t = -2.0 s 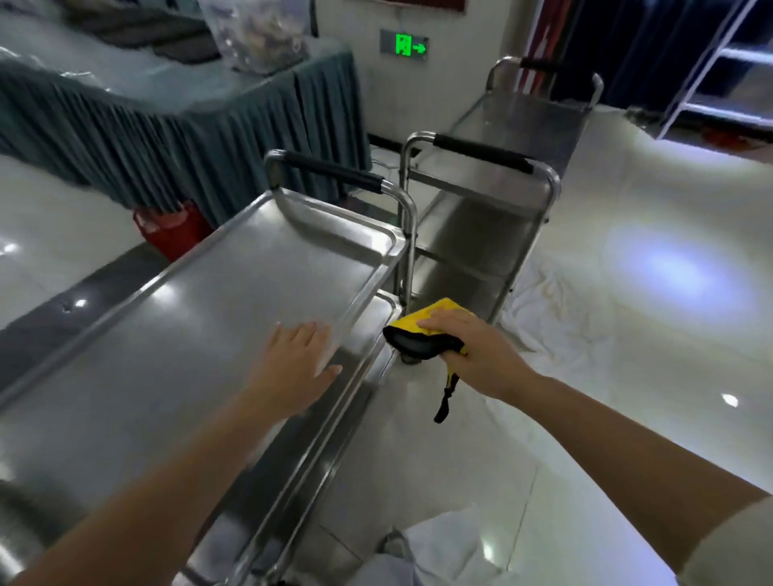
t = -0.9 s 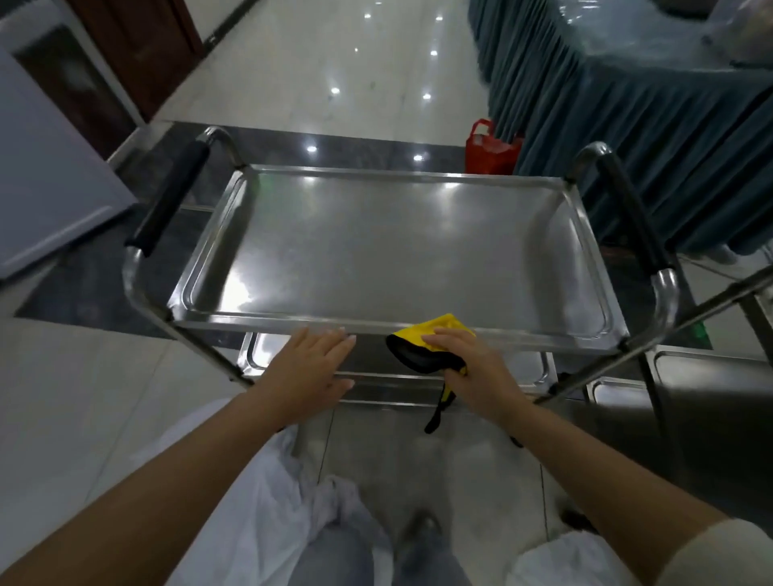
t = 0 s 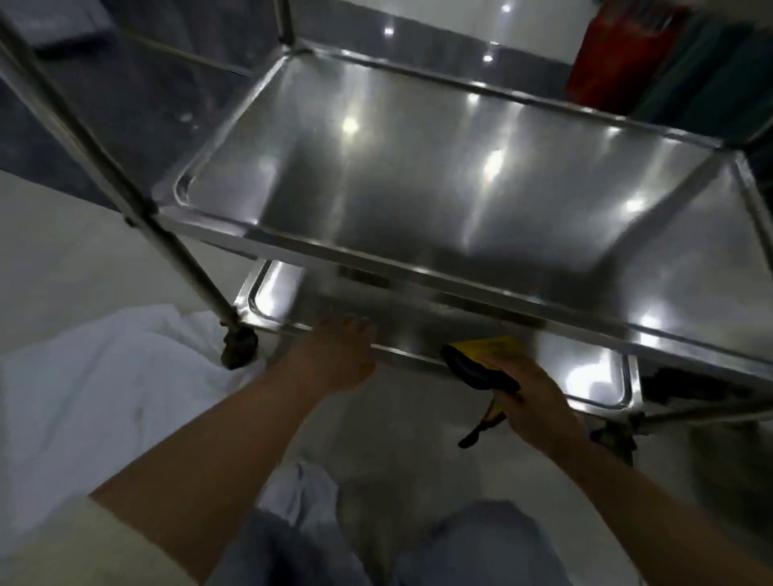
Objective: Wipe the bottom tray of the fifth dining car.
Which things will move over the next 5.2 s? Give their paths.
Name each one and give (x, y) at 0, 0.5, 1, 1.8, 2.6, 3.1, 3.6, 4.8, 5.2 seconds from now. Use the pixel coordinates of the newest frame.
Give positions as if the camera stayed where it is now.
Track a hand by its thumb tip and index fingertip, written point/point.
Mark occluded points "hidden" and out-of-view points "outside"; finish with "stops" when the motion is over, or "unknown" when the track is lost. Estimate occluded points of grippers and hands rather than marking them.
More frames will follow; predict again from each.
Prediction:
yellow and dark grey cloth: (483, 364) (486, 361) (499, 349) (549, 361) (605, 340) (566, 339) (531, 284) (487, 318) (496, 329)
left hand: (376, 355)/(378, 317) (388, 361)/(377, 331) (417, 349)/(378, 318) (445, 342)/(394, 313) (464, 353)/(402, 315) (464, 351)/(404, 315) (461, 350)/(401, 313) (458, 351)/(403, 314) (424, 344)/(370, 305)
right hand: (502, 385)/(481, 353) (483, 392)/(478, 365) (476, 358)/(486, 338) (520, 368)/(535, 350) (587, 344)/(602, 325) (563, 356)/(562, 327) (529, 289)/(522, 273) (481, 337)/(475, 312) (484, 347)/(484, 322)

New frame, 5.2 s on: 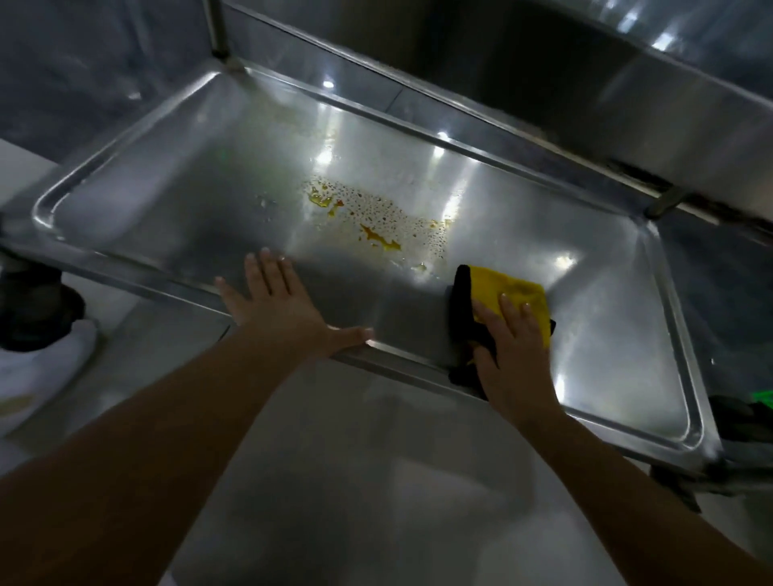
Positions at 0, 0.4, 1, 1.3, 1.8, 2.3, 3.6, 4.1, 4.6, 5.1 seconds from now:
yellow and dark grey cloth: (498, 312) (452, 223) (427, 273) (422, 282) (406, 217) (448, 240) (289, 228) (253, 172) (382, 226) (272, 256)
left hand: (372, 326)/(282, 252) (365, 330)/(275, 259) (358, 321)/(275, 252) (276, 272)/(183, 211) (272, 277)/(182, 216) (274, 281)/(182, 219) (158, 258)/(147, 197) (164, 259)/(136, 185) (164, 262)/(134, 187) (150, 291)/(128, 191)
right hand: (476, 341)/(478, 299) (446, 234)/(426, 206) (392, 298)/(402, 255) (390, 306)/(404, 262) (384, 231)/(391, 199) (432, 263)/(451, 224) (267, 259)/(277, 217) (210, 200)/(235, 176) (363, 245)/(383, 219) (297, 294)/(271, 256)

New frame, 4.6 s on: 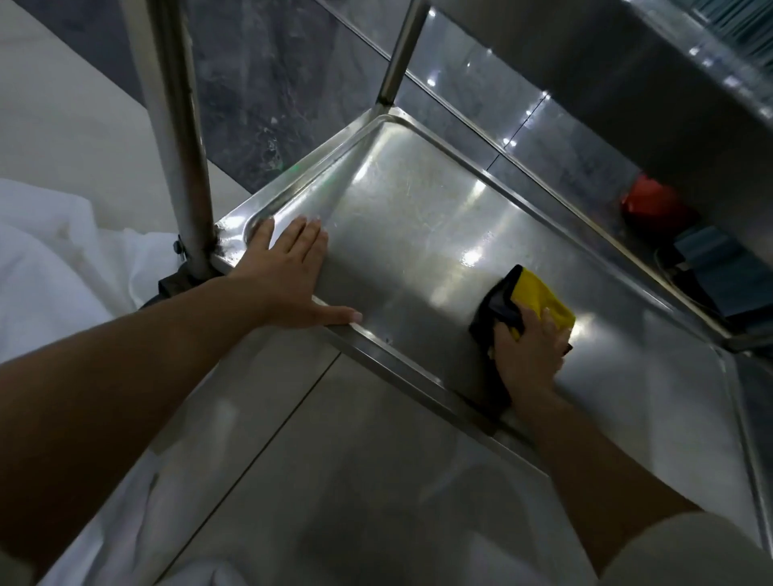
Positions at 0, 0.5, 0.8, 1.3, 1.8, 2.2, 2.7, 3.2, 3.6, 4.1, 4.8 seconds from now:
yellow and dark grey cloth: (522, 312) (438, 323) (432, 309) (518, 331) (402, 210) (462, 228) (578, 341) (684, 468) (707, 469) (660, 458) (612, 417)
left hand: (358, 312)/(323, 222) (347, 340)/(318, 226) (351, 344)/(320, 227) (350, 263)/(319, 213) (351, 270)/(321, 212) (358, 270)/(347, 223) (383, 285)/(358, 228) (541, 415)/(497, 314) (555, 420)/(489, 311) (545, 417)/(511, 332) (487, 395)/(472, 310)
right hand: (501, 325)/(520, 304) (454, 366)/(436, 322) (409, 346)/(410, 308) (500, 354)/(512, 329) (378, 225)/(385, 201) (445, 247)/(452, 222) (548, 346)/(554, 331) (675, 509)/(675, 465) (662, 465)/(682, 450) (643, 497)/(652, 460) (584, 450)/(593, 414)

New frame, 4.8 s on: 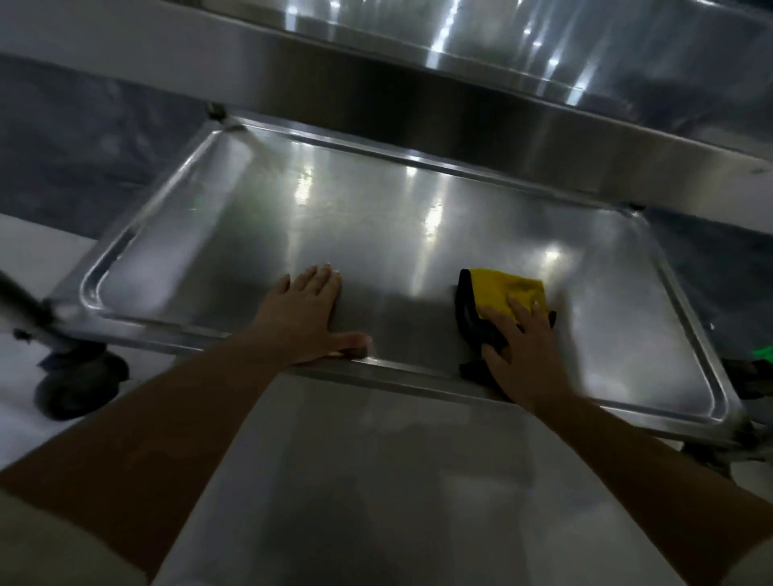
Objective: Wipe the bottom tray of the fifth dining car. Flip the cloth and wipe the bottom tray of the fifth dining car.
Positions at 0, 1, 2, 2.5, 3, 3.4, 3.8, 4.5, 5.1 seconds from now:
yellow and dark grey cloth: (501, 308) (363, 294) (432, 291) (420, 259) (456, 250) (431, 326) (408, 321) (478, 316) (539, 301)
left hand: (366, 337)/(339, 268) (345, 206)/(372, 241) (374, 295)/(376, 278) (348, 205)/(362, 192) (363, 211)/(365, 208) (316, 299)/(342, 279) (347, 306)/(309, 312) (524, 302)/(530, 321) (331, 299)/(305, 265)
right hand: (487, 349)/(487, 312) (369, 232)/(363, 226) (503, 244)/(494, 239) unknown

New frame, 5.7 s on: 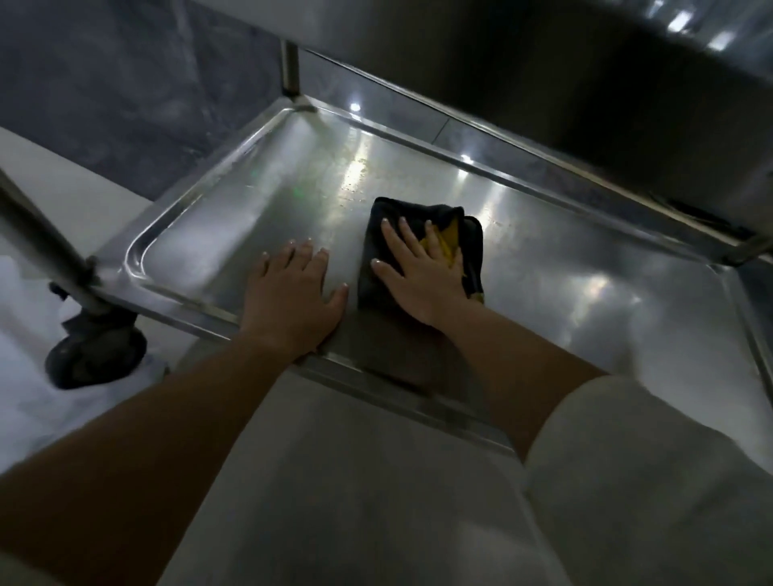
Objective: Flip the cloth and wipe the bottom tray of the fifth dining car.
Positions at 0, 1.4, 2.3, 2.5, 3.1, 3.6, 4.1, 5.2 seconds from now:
yellow and dark grey cloth: (420, 251) (449, 277) (423, 221) (468, 259) (298, 185) (487, 222) (465, 270) (693, 411)
left hand: (344, 285)/(324, 245) (228, 274)/(227, 233) (243, 273)/(226, 225) (263, 259)/(234, 231) (273, 257)/(239, 213) (296, 273)/(271, 217) (407, 311)/(368, 242) (454, 344)/(434, 296)
right hand: (376, 258)/(384, 219) (404, 284)/(423, 251) (388, 230)/(405, 202) (445, 254)/(465, 232) (271, 206)/(263, 174) (451, 223)/(462, 209) (442, 306)/(443, 264) (608, 414)/(649, 374)

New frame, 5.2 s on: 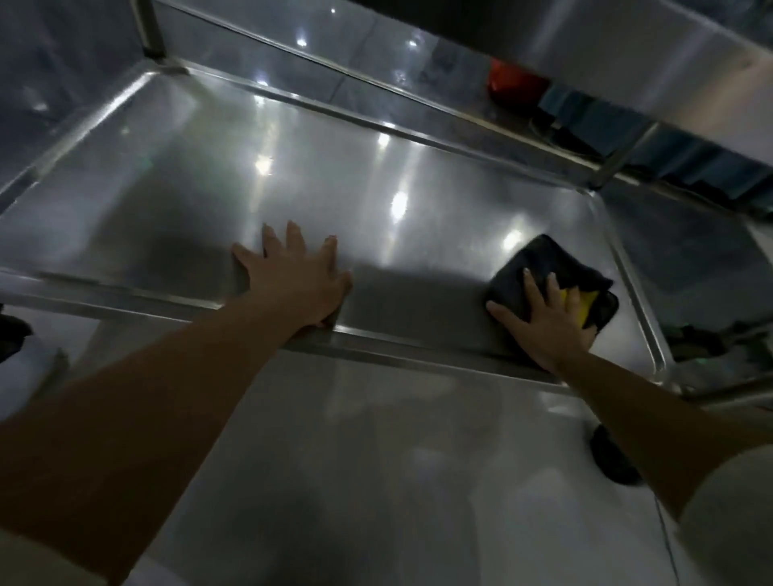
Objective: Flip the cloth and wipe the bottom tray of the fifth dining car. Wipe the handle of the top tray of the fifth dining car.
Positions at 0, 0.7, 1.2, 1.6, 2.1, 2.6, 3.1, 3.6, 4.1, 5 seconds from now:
yellow and dark grey cloth: (552, 290) (469, 352) hidden hidden hidden hidden hidden hidden hidden hidden
left hand: (349, 267)/(327, 229) (402, 381)/(401, 284) unknown
right hand: (489, 305)/(523, 271) (479, 383)/(464, 307) unknown

